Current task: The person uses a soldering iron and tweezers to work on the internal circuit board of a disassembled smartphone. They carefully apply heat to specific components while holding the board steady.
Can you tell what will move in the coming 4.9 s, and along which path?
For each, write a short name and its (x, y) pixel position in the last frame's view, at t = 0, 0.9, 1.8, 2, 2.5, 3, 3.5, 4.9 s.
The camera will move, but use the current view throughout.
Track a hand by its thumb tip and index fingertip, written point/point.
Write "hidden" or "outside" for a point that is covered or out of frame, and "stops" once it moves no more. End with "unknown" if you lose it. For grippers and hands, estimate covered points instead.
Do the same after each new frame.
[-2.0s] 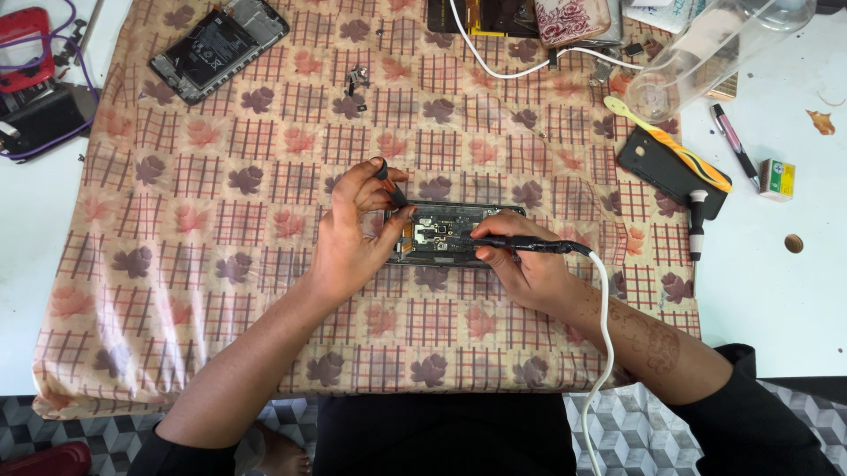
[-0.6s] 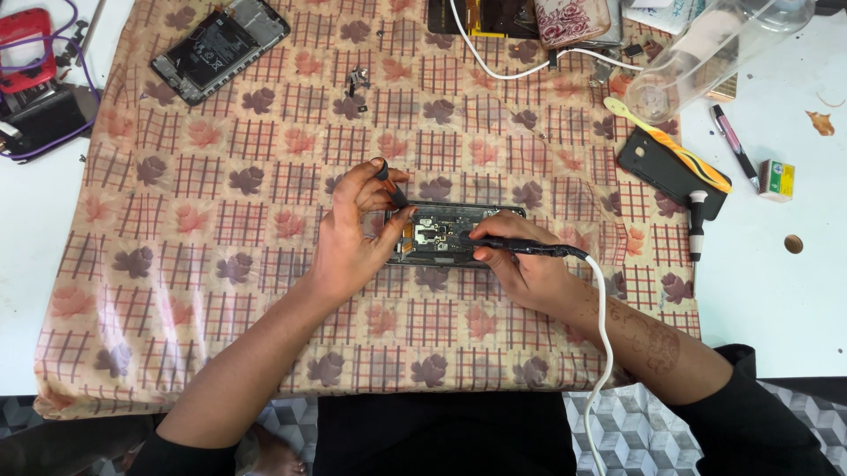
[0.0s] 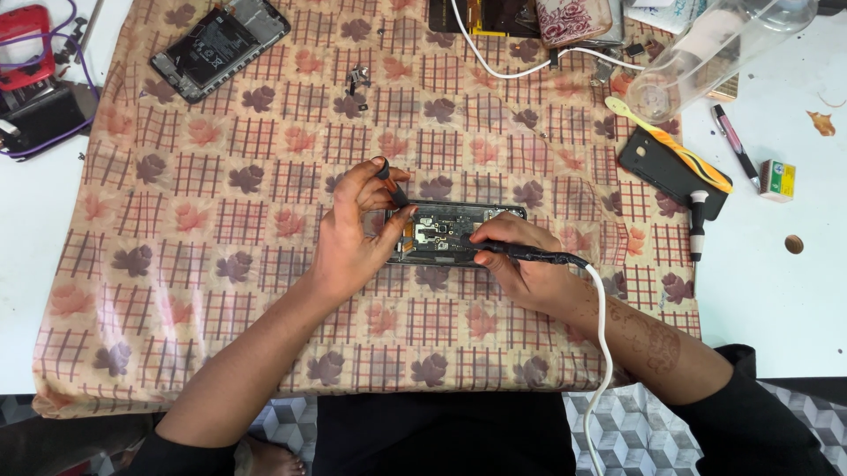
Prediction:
right hand: (472, 261)/(477, 237) (478, 242)/(481, 223) (474, 263)/(476, 241) stops

